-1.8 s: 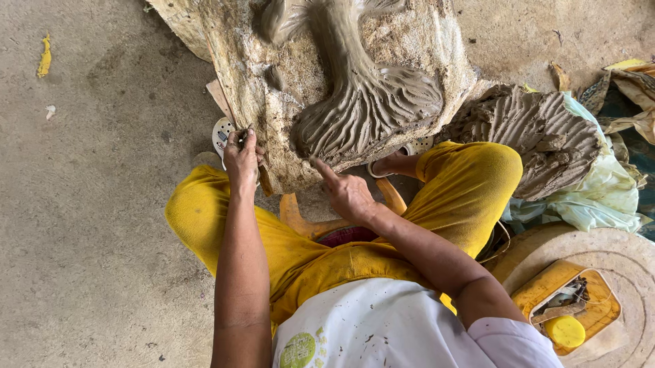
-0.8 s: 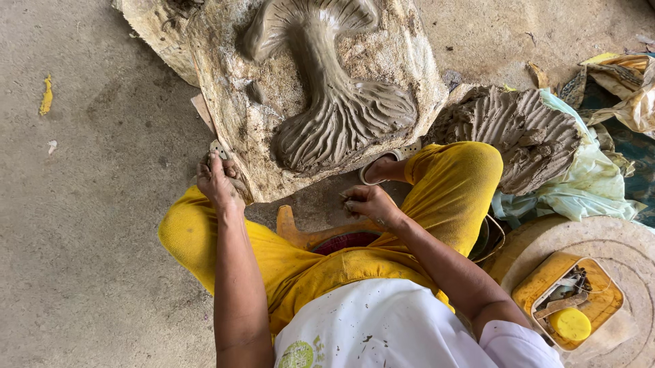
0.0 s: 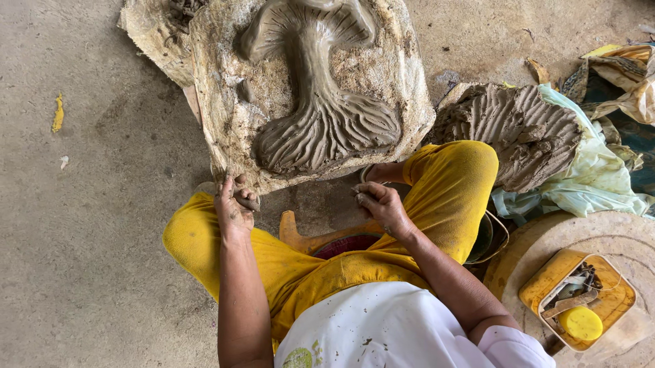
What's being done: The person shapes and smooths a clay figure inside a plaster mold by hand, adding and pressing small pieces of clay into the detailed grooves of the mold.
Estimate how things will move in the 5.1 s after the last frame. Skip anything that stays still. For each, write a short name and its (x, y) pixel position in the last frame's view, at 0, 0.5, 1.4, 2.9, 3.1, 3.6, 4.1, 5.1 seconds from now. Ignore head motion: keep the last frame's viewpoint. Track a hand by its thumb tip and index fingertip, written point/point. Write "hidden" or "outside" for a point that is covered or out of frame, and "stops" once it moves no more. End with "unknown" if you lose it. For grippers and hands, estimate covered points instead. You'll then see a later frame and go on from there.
sack-covered board with clay mushroom relief: (309, 80) (307, 75) (304, 77) (310, 72) (310, 72) (305, 63) (299, 64) (301, 52)
small roll of clay: (244, 200) (240, 193) (226, 189) (145, 207) (146, 206) (280, 207) (282, 194) (283, 191)
left hand: (228, 177)/(234, 172) (228, 173)/(235, 169) (198, 184)/(215, 171) (140, 182)/(174, 165) (89, 204)/(132, 178) (269, 190)/(272, 189) (292, 190)/(289, 177) (286, 186)/(282, 170)
right hand: (357, 198)/(353, 188) (380, 188)/(374, 177) (374, 191)/(367, 186) (438, 219)/(440, 228) (459, 204)/(451, 208) (443, 204)/(434, 204) stops

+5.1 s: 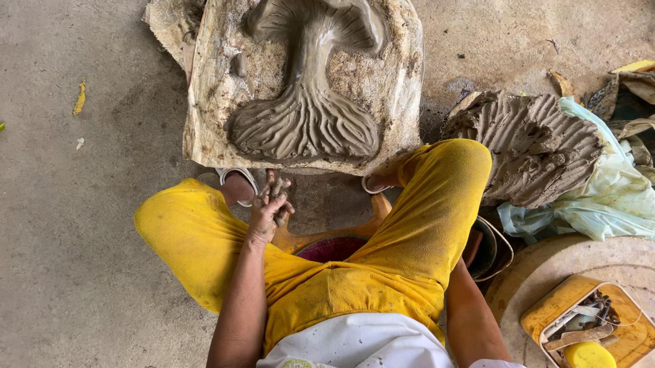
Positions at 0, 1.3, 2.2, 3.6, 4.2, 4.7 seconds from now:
sack-covered board with clay mushroom relief: (307, 72) (315, 82) (312, 81) (313, 82) (317, 82) (319, 81)
small roll of clay: (278, 199) (228, 184) (209, 171) (213, 171) (223, 169) (217, 167)
left hand: (281, 194)/(280, 179) (239, 181)/(246, 175) (194, 154)/(205, 145) (201, 153)/(212, 145) (234, 155)/(234, 156) (223, 153)/(221, 154)
right hand: (448, 229)/(439, 229) (441, 221)/(434, 222) (439, 219)/(432, 219) (439, 217)/(433, 218) (454, 226)/(447, 226) (461, 242)/(462, 245)

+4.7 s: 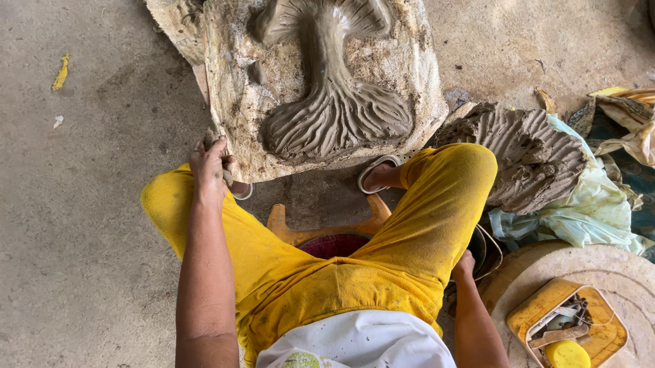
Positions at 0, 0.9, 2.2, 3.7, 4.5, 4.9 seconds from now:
small roll of clay: (218, 153) (241, 148) (246, 151) (249, 151) stops
left hand: (226, 139)/(223, 140) (250, 150)/(239, 141) (255, 150)/(249, 150) (258, 150)/(250, 148) (260, 151)/(254, 149) (261, 151)/(257, 150)
right hand: (450, 239)/(449, 242) (329, 136)/(329, 92) (313, 146)/(310, 110) (295, 157)/(306, 118) (299, 176)/(298, 139) (313, 134)/(327, 103)

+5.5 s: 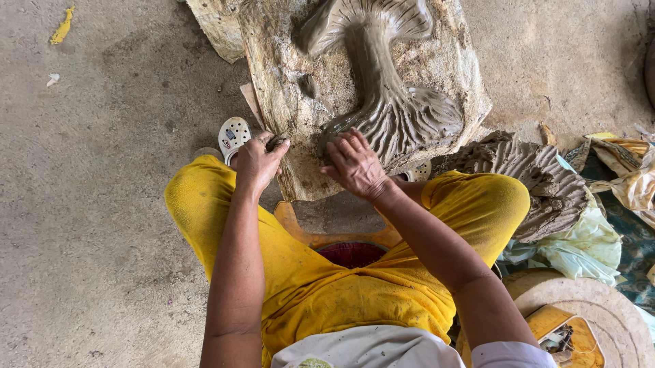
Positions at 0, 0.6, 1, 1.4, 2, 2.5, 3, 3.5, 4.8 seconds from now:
left hand: (286, 145)/(272, 137) (279, 140)/(265, 136) (281, 139)/(274, 141) (282, 141)/(273, 141) (298, 154)/(276, 137) (294, 151)/(272, 135) (288, 146)/(266, 131) (286, 146)/(266, 137) (280, 145)/(263, 139)
right hand: (322, 168)/(330, 140) (341, 157)/(356, 127) (317, 190)/(315, 165) (355, 139)/(364, 117) (326, 162)/(336, 134) (369, 131)/(382, 98) (327, 161)/(339, 130) (312, 167)/(321, 133) (311, 176)/(315, 141)

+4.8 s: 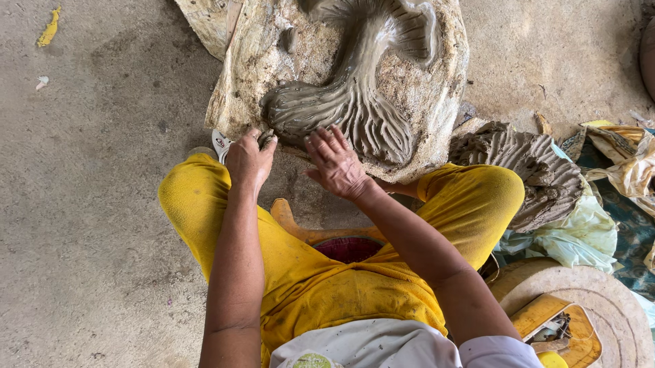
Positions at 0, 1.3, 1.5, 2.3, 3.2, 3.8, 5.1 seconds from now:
small roll of clay: (265, 138) (250, 135) (259, 138) (291, 152) (240, 131) (237, 127) (249, 129)
left hand: (274, 141)/(257, 136) (257, 121)/(250, 134) (263, 124)/(257, 140) (313, 162)/(290, 149) (252, 123)/(254, 128) (244, 117)/(248, 124) (256, 117)/(263, 134)
right hand: (306, 171)/(308, 136) (281, 134)/(277, 99) (278, 130)/(273, 98) (283, 120)/(267, 54) (275, 148)/(276, 106) (280, 142)/(276, 111) (310, 164)/(297, 131)

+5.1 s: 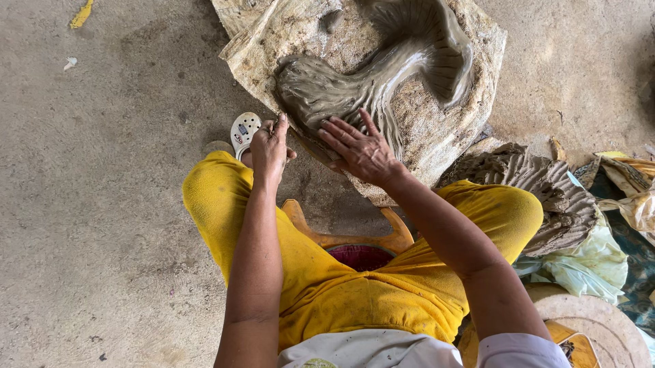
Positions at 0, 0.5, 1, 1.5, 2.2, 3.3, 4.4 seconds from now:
sack-covered board with clay mushroom relief: (374, 82) (366, 79) (363, 76) (375, 72) (366, 82) (372, 84) (479, 82)
small roll of clay: (274, 127) (276, 126) (282, 129) (275, 127) (280, 126) (278, 126) (201, 136)
left hand: (283, 115)/(288, 133) (285, 114)/(286, 125) (291, 117)/(293, 139) (283, 114)/(287, 132) (287, 113)/(283, 122) (286, 116)/(282, 123) (176, 111)/(200, 111)
right hand: (330, 167)/(320, 132) (337, 137)/(341, 111) (340, 111)/(349, 105) (309, 172)/(313, 126) (321, 178)/(334, 132) (331, 186)/(320, 149) (494, 187)/(498, 190)

